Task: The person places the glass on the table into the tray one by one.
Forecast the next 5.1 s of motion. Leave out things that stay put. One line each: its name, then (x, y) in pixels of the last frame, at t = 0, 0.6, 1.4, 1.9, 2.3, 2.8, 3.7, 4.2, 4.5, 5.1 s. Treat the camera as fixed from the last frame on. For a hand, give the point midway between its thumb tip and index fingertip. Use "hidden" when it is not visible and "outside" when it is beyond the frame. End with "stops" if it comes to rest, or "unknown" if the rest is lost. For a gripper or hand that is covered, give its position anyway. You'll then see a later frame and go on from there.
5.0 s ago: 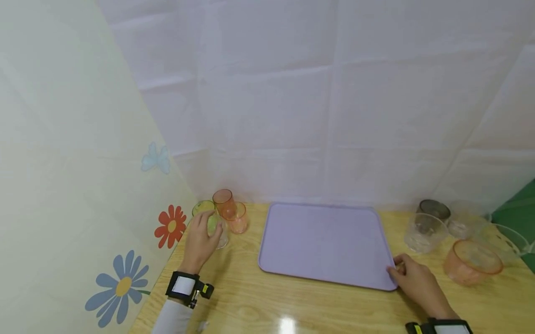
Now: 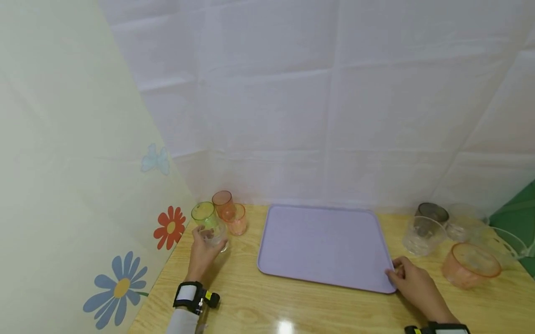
clear glass: (215, 232) (217, 230) (222, 229) (224, 229) (227, 228) (230, 227) (235, 225) (238, 223) (240, 223) (243, 222)
left hand: (226, 233) (229, 230) (235, 228) (238, 227) (241, 227) (243, 226) (248, 224) (252, 222) (254, 221) (256, 221)

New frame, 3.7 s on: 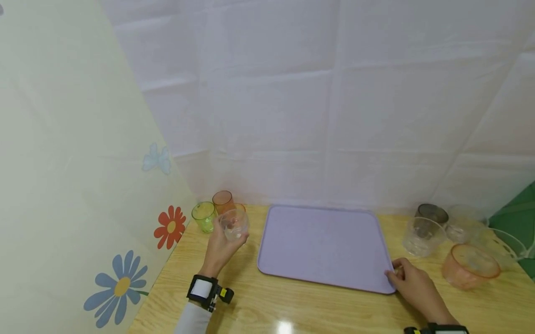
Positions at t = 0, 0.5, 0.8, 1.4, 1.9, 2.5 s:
clear glass: (235, 225) (238, 223) (240, 223) (243, 221) (247, 222) (251, 220)
left hand: (248, 224) (252, 222) (254, 221) (256, 221) (259, 222) (264, 221)

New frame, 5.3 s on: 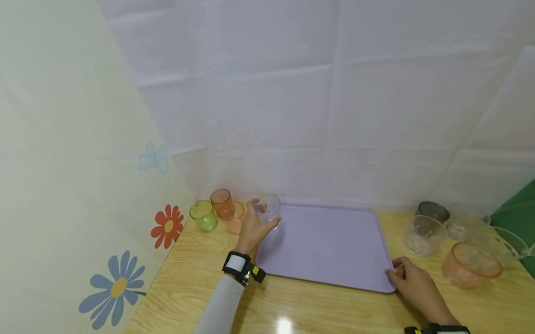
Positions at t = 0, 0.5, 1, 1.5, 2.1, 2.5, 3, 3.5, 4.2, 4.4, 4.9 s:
clear glass: (267, 209) (271, 205) (273, 203) (273, 203) (275, 203) (274, 203) (276, 203) (278, 204) stops
left hand: (280, 209) (283, 206) (285, 203) (285, 202) (287, 203) (286, 203) (287, 202) stops

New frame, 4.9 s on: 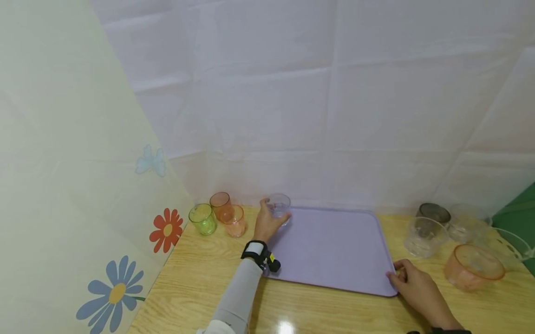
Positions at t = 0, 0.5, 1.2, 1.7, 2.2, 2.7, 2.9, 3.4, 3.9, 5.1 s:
left hand: (290, 207) (290, 206) (289, 208) (286, 210) (281, 212) (282, 215) (282, 215) (280, 217) (276, 221) (262, 226)

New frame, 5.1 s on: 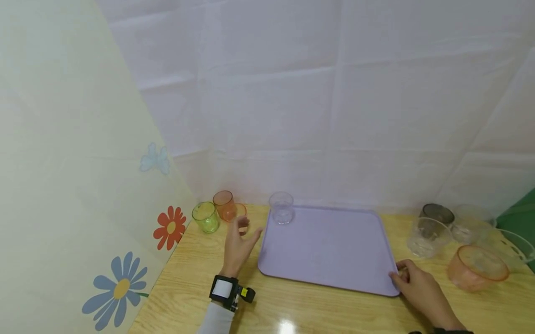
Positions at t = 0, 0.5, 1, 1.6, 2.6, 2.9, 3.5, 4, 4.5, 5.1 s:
left hand: (265, 225) (254, 223) (244, 221) (242, 223) (243, 219) (244, 219) (246, 218) (248, 219) stops

